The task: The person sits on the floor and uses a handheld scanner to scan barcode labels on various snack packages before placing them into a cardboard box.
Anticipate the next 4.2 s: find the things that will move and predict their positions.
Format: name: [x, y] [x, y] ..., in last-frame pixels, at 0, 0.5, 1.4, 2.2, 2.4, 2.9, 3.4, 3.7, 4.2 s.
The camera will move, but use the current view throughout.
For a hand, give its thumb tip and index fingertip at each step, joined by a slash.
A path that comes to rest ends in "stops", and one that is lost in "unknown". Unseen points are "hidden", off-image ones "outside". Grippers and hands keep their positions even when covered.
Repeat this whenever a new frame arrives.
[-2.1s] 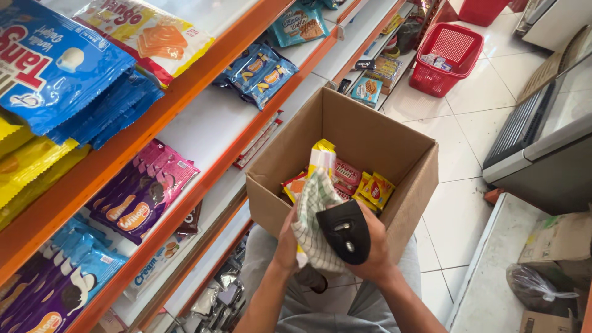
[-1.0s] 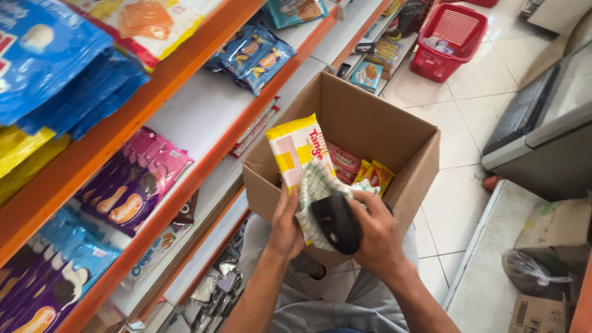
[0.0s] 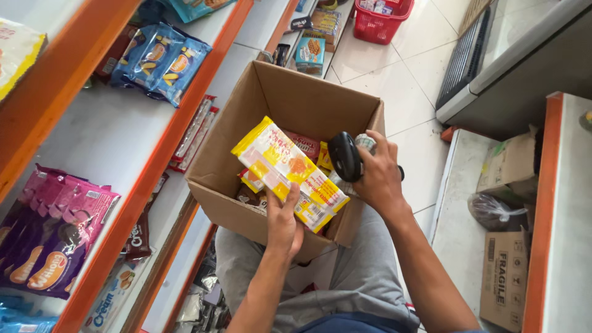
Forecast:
black handheld barcode scanner: [346, 157] [372, 181] [364, 174] [361, 177] [361, 178] [342, 205] [325, 215] [328, 214] [371, 172]
yellow and white Tango wafer pack: [290, 174] [276, 177] [271, 187] [266, 184] [265, 183] [244, 177] [247, 179] [255, 177] [277, 179]
green and white checkered cloth: [364, 148] [354, 149] [354, 146] [367, 148] [365, 147] [357, 167] [357, 167] [357, 167] [343, 164]
left hand: [294, 187]/[282, 169] [296, 192]/[265, 171] [298, 199]/[279, 180] [295, 198]/[280, 178] [294, 199]/[278, 178] [277, 186]/[265, 171] [280, 187]/[269, 172] [285, 191]/[271, 174] [296, 202]/[277, 179]
right hand: [355, 174]/[353, 151] [343, 192]/[355, 181] [327, 189]/[338, 176] [326, 194]/[337, 179] [326, 194]/[338, 180] [322, 224]/[326, 214] [305, 236]/[311, 235] [309, 236]/[313, 231] [352, 184]/[368, 172]

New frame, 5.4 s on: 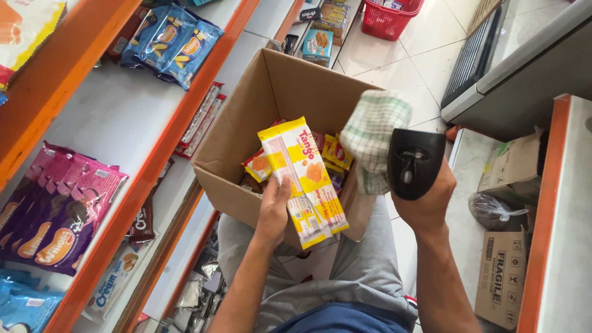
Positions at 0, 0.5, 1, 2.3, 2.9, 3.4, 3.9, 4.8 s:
black handheld barcode scanner: [414, 164] [367, 174] [389, 159] outside outside [198, 20] [272, 138] [263, 176]
yellow and white Tango wafer pack: [303, 182] [308, 185] [303, 157] [109, 19] [57, 31] [5, 93] stops
green and white checkered cloth: [374, 137] [379, 143] [379, 148] stops
left hand: [286, 179]/[295, 168] [292, 180]/[301, 168] [308, 184]/[298, 160] [127, 121]/[68, 85] [126, 125]/[71, 92] [174, 139]/[159, 123] [260, 171]/[253, 187] [252, 176]/[249, 185]
right hand: [388, 168]/[402, 155] [360, 185]/[369, 167] [363, 174]/[369, 166] [125, 4]/outside [82, 26]/[94, 18] [168, 53]/[167, 34] [284, 152]/[282, 139] [282, 184]/[265, 169]

